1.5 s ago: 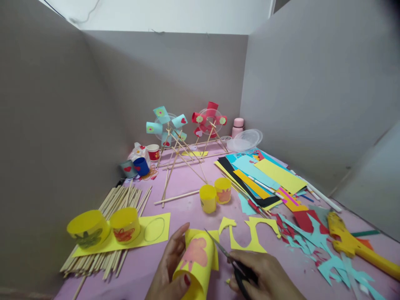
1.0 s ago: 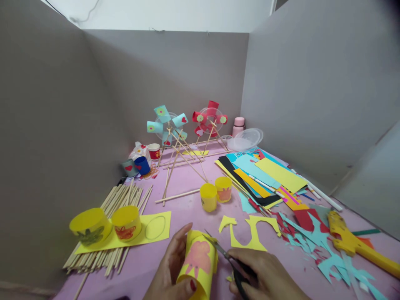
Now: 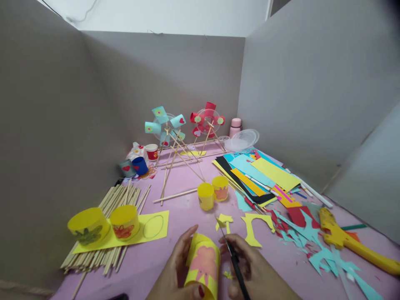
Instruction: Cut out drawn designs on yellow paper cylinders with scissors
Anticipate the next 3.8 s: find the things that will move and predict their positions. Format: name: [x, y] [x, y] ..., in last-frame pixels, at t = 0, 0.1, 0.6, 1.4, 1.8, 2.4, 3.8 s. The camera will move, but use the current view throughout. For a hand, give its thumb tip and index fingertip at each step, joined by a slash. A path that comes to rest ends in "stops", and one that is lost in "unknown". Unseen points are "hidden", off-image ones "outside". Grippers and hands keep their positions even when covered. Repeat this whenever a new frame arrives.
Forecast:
yellow paper cylinder with pink flower: [203, 267] [208, 271] [211, 256] [193, 258] [194, 258] [193, 264] [196, 254]
black-handled scissors: [231, 253] [229, 265] [237, 249] [226, 257] stops
left hand: [197, 282]/[196, 229] [207, 290]/[201, 231] [200, 272]/[189, 222] [175, 268]/[175, 219] [176, 267]/[178, 221] [177, 270]/[182, 222] [167, 240]/[175, 218]
right hand: [223, 293]/[217, 247] outside/[215, 249] [228, 275]/[224, 233] [225, 283]/[218, 266] [222, 277]/[218, 262] [221, 286]/[217, 276] [223, 278]/[218, 270]

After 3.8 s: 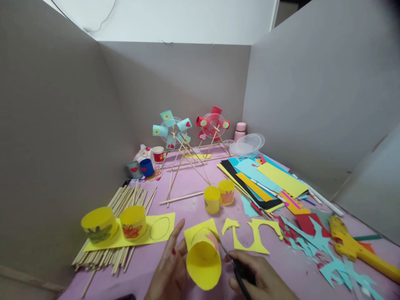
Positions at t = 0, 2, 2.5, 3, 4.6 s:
yellow paper cylinder with pink flower: [204, 257] hidden hidden [197, 267] [195, 269]
black-handled scissors: [233, 262] [233, 267] [235, 267] [234, 272] [236, 271]
right hand: [230, 283]/[225, 274] [228, 292]/[222, 279] [233, 293]/[233, 286] outside/[226, 294] outside/[235, 294]

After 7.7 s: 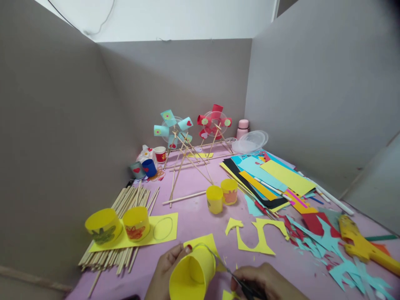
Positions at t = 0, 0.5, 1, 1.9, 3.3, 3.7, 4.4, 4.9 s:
yellow paper cylinder with pink flower: hidden [191, 274] [184, 271] [202, 283] [202, 290] [202, 293] [207, 297] [205, 299]
black-handled scissors: [238, 281] hidden hidden [240, 287] hidden [240, 295] [242, 296] [245, 293]

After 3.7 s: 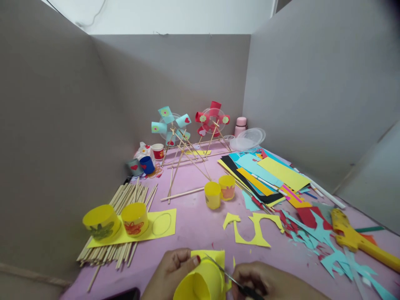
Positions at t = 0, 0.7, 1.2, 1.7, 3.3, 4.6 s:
yellow paper cylinder with pink flower: [199, 284] [205, 288] [202, 290] [202, 290] [202, 277] [239, 244]
black-handled scissors: [236, 284] [238, 285] [241, 282] [241, 283] [252, 238] [259, 231]
left hand: [203, 257]/[199, 277] [208, 260]/[208, 276] [209, 260]/[207, 276] [209, 260]/[209, 275] [211, 258]/[208, 257] [231, 266]/[235, 268]
right hand: outside outside outside outside [245, 245]/[242, 230] [244, 238]/[246, 225]

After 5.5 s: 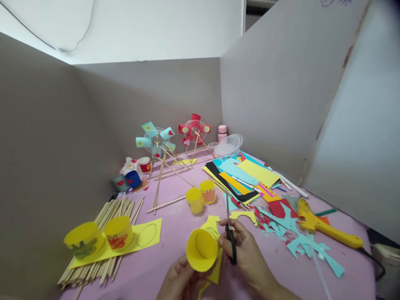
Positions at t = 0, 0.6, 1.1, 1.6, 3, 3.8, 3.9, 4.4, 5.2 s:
yellow paper cylinder with pink flower: [203, 248] [214, 267] [209, 271] [197, 267] [181, 270] [179, 269] [177, 265] [174, 267] [178, 271]
black-handled scissors: [229, 231] [223, 238] [220, 240] [221, 238] [214, 259] [214, 260] stops
left hand: [202, 259]/[206, 254] [189, 256]/[194, 275] [189, 255]/[193, 272] [176, 262]/[192, 231] [159, 280]/[176, 236] [149, 269]/[170, 231] [152, 271]/[169, 230] [162, 261]/[168, 232] [166, 263]/[172, 233]
right hand: [213, 239]/[220, 227] [211, 255]/[215, 237] [206, 257]/[212, 240] [208, 251]/[211, 236] [221, 289]/[224, 274] [212, 283]/[223, 278] [212, 281]/[221, 277] [214, 287]/[214, 283] [214, 282]/[220, 280]

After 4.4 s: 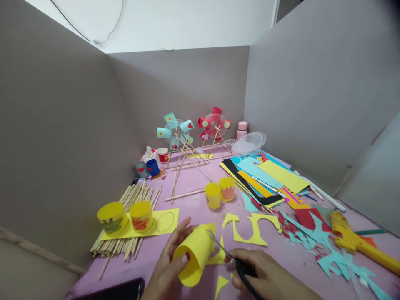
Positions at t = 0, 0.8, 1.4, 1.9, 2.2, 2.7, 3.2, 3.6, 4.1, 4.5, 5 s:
yellow paper cylinder with pink flower: [194, 255] [198, 260] [196, 260] [201, 267] [200, 268] [200, 260] [212, 251] [212, 251] [212, 251] [212, 251] [215, 240]
black-handled scissors: [232, 260] [233, 259] [234, 257] [231, 259] [233, 261] [238, 234] [234, 234] [235, 227] [239, 224] [246, 233] [250, 228]
left hand: [186, 248]/[188, 221] [190, 250]/[193, 222] [190, 250]/[190, 221] [196, 260]/[194, 223] [195, 258]/[194, 224] [192, 244]/[194, 223] [206, 222]/[200, 207] [233, 205]/[235, 210] [237, 194]/[236, 176] [212, 239]/[210, 230] [211, 234]/[212, 225]
right hand: [236, 284]/[235, 279] [235, 278]/[242, 278] [236, 281]/[238, 278] [237, 282]/[240, 281] [235, 281]/[243, 282] [239, 226]/[226, 242] [233, 251]/[227, 231] [246, 246]/[233, 223] [241, 238]/[234, 231] [238, 232]/[236, 237] [243, 226]/[238, 223]

